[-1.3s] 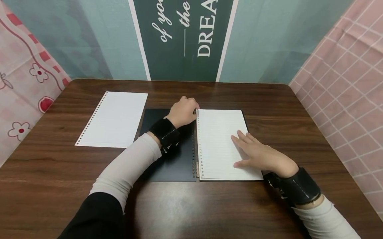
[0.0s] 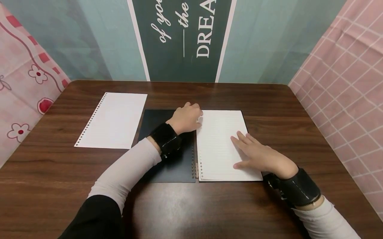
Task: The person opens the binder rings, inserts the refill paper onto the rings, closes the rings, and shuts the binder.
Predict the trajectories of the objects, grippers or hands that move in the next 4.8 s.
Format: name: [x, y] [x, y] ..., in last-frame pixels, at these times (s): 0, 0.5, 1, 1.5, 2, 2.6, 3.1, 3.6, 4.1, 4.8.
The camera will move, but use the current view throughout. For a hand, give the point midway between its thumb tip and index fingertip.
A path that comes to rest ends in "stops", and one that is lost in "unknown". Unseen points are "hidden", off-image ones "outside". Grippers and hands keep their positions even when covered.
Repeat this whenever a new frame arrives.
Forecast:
left hand: [205, 121] [212, 160] [206, 169] [204, 171] [204, 174] [202, 176] stops
right hand: [236, 152] [236, 152] [236, 152] [236, 152] [235, 152] [235, 154] [231, 160] stops

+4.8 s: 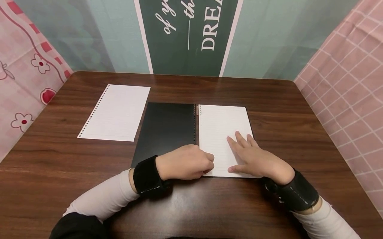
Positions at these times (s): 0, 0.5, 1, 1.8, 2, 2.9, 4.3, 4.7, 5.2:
left hand: [204, 171] [202, 171] [205, 171] [206, 170] [206, 171] [204, 157] [170, 122] [159, 122] [151, 121]
right hand: [232, 154] [241, 144] [240, 145] [240, 145] [240, 145] [241, 140] [222, 127] [216, 127] [204, 126]

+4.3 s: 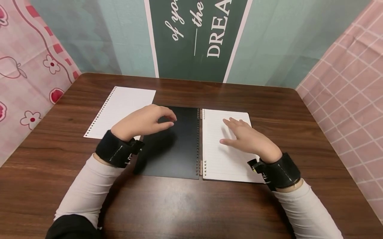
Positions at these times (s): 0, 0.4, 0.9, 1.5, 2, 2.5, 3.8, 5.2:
white hole-punched refill sheet: [124, 111] [124, 111] [124, 111] [124, 111] [124, 111] [124, 111] [124, 111] [120, 120]
left hand: [176, 124] [166, 123] [157, 122] [145, 117] [131, 115] [123, 113] [103, 117] [99, 119]
right hand: [227, 131] [220, 130] [208, 129] [202, 127] [193, 126] [186, 124] unknown

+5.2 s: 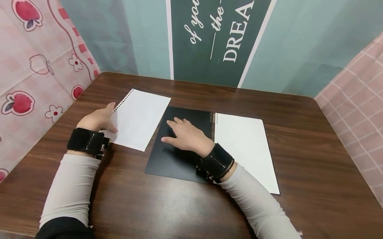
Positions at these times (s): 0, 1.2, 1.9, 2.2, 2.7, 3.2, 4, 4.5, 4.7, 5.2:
white hole-punched refill sheet: [136, 118] [135, 110] [135, 95] [137, 92] [139, 90] [143, 89] [148, 85] [150, 82] [152, 81] [158, 84]
left hand: [116, 117] [111, 108] [110, 97] [110, 95] [112, 95] [118, 95] [123, 93] [126, 91] [128, 92] [134, 93]

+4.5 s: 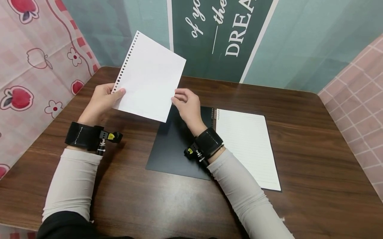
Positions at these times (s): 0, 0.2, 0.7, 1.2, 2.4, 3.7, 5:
white hole-punched refill sheet: [150, 77] [152, 77] [159, 80] [162, 84] [168, 90] [180, 94] [192, 98]
left hand: [126, 87] [128, 87] [134, 89] [137, 89] [144, 91] [155, 99] [166, 106]
right hand: [176, 93] [183, 87] [185, 88] [188, 89] [196, 92] [209, 95] [222, 100]

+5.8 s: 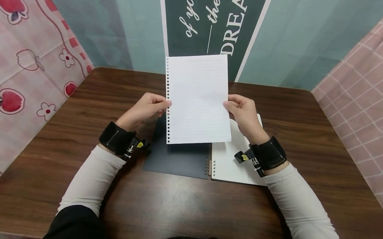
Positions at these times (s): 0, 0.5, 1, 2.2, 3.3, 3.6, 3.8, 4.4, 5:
white hole-punched refill sheet: [198, 98] [202, 99] [211, 101] [234, 108] [244, 122] [244, 124] [246, 125] [249, 132] [250, 134]
left hand: [171, 107] [176, 108] [185, 108] [206, 117] [216, 128] [216, 131] [218, 132] [221, 137] [221, 139]
right hand: [228, 100] [233, 101] [242, 103] [268, 110] [277, 122] [278, 125] [280, 127] [285, 135] [284, 136]

